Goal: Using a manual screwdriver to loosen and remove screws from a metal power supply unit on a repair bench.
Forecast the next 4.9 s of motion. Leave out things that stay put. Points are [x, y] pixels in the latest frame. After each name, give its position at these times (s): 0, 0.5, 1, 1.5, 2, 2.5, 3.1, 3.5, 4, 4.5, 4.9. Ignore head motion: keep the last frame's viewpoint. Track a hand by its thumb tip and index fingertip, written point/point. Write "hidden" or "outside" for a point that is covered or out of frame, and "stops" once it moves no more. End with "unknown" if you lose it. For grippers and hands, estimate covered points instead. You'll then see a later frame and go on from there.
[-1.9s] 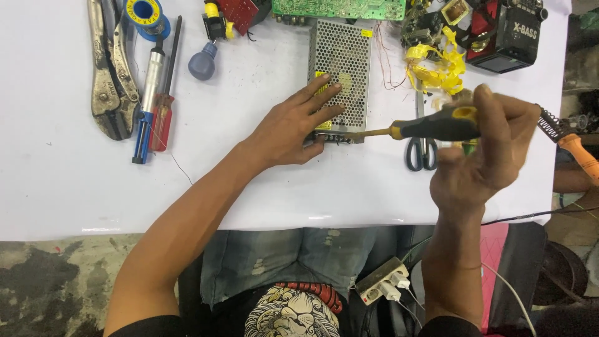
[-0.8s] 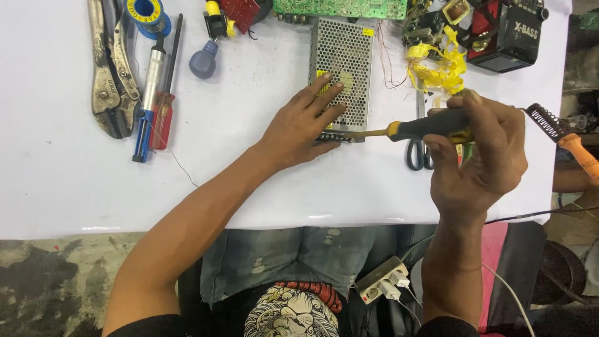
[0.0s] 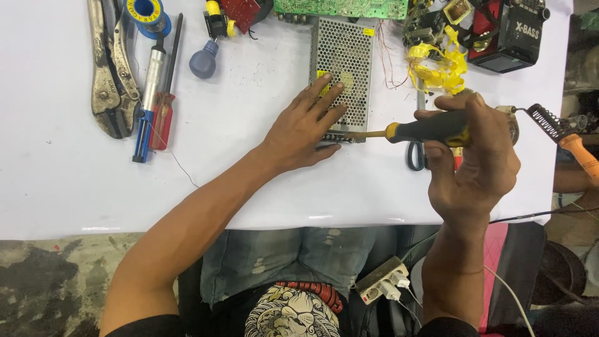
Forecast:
left hand: [340, 144]/[345, 107] [336, 147]/[345, 108] [334, 142]/[345, 108] [337, 142]/[345, 108] [334, 142]/[345, 108] [330, 143]/[345, 109] [330, 142]/[346, 109] [327, 145]/[343, 109] [331, 142]/[345, 108] stops
right hand: [435, 137]/[472, 102] [429, 138]/[470, 100] [429, 138]/[467, 107] [432, 165]/[475, 97] [435, 143]/[512, 112] [435, 143]/[511, 112] [417, 145]/[478, 109] [417, 136]/[457, 100] [423, 144]/[456, 106] [411, 144]/[457, 104] [417, 140]/[456, 106]

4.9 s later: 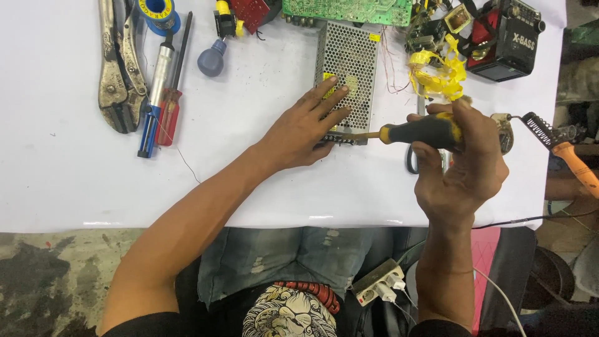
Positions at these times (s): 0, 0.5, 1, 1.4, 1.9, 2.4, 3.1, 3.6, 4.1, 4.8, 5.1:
black and yellow screwdriver: [407, 132] [429, 132] [420, 133] [418, 132] [405, 128] [401, 129] [401, 124] [415, 133] [405, 132] [394, 128] [394, 127]
left hand: [332, 141]/[348, 110] [327, 145]/[349, 109] [330, 144]/[349, 109] [331, 144]/[349, 109] [327, 144]/[348, 109] [329, 145]/[348, 110] [330, 143]/[348, 111] [321, 145]/[349, 109] stops
right hand: [421, 140]/[459, 108] [431, 135]/[516, 111] [425, 136]/[502, 112] [421, 137]/[499, 110] [394, 128]/[455, 93] [463, 159]/[450, 94] [431, 128]/[453, 91] [422, 134]/[498, 108] [409, 137]/[471, 110] [387, 129]/[431, 96] [421, 129]/[444, 88]

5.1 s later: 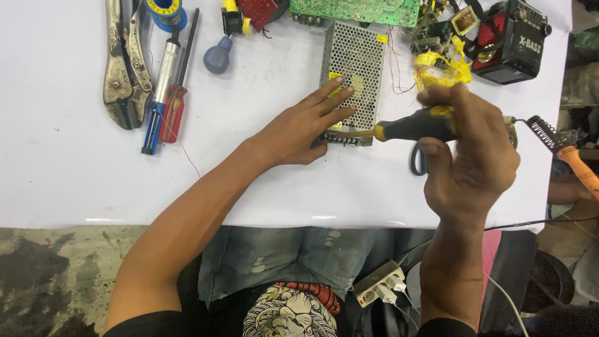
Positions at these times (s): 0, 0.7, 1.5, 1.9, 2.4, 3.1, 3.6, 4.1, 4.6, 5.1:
black and yellow screwdriver: [402, 128] [406, 127] [408, 129] [407, 128] [405, 128] [415, 135] [407, 132] [400, 126] [407, 126] [402, 123]
right hand: [429, 131]/[455, 89] [447, 145]/[479, 84] [421, 131]/[463, 99] [420, 129]/[457, 97] [414, 128]/[448, 102] [426, 146]/[498, 114] [421, 145]/[484, 106] [416, 137]/[472, 94] [422, 137]/[481, 94] [418, 137]/[473, 86]

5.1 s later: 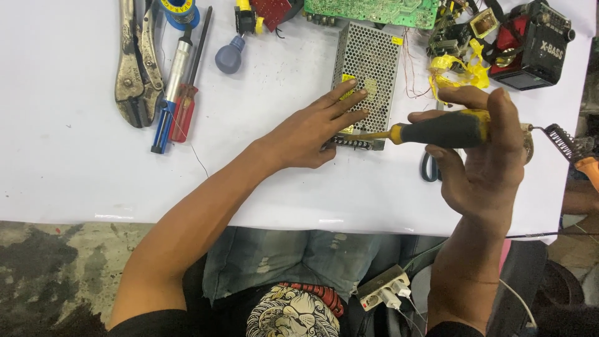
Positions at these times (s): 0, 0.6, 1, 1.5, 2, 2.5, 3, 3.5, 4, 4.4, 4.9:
black and yellow screwdriver: [419, 132] [402, 117] [409, 117] [407, 124] [409, 126] [407, 134] [412, 133] [410, 135] [415, 132] [409, 132] [414, 135]
right hand: [435, 146]/[499, 97] [435, 132]/[452, 64] [444, 136]/[473, 55] [441, 128]/[463, 73] [417, 126]/[447, 87] [396, 142]/[448, 98] [454, 168]/[463, 84] [424, 137]/[452, 106] [411, 140]/[453, 101] [415, 134]/[444, 103] [401, 138]/[443, 109]

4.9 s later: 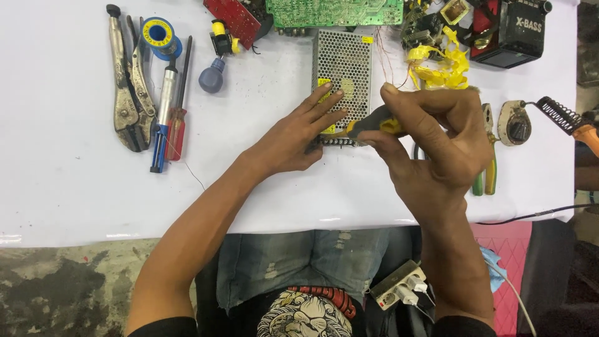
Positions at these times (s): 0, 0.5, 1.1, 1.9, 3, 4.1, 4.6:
black and yellow screwdriver: [371, 124] [392, 130] [442, 151] [434, 142] [424, 134] [412, 126] [419, 128]
left hand: [319, 144]/[346, 111] [324, 146]/[348, 111] [343, 142]/[350, 110] [343, 136]/[346, 111] stops
right hand: [362, 128]/[390, 95] [381, 140]/[446, 97] [445, 152]/[520, 132] [437, 147]/[502, 124] [420, 132]/[484, 107] [423, 129]/[458, 90] [442, 136]/[459, 99]

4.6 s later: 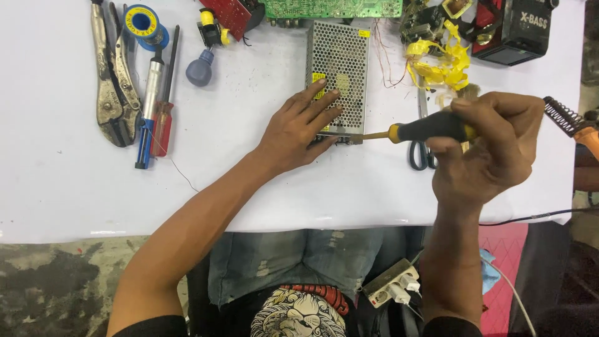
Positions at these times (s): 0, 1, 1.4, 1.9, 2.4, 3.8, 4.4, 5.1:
black and yellow screwdriver: [415, 130] [415, 129] [416, 126] [415, 126] [419, 133] [405, 128] [403, 123] [407, 128]
right hand: [438, 140]/[457, 100] [479, 148]/[466, 97] [481, 142]/[469, 92] [445, 136]/[478, 94] [414, 132]/[495, 109] [429, 138]/[461, 101] [445, 127]/[452, 97] [449, 133]/[467, 100]

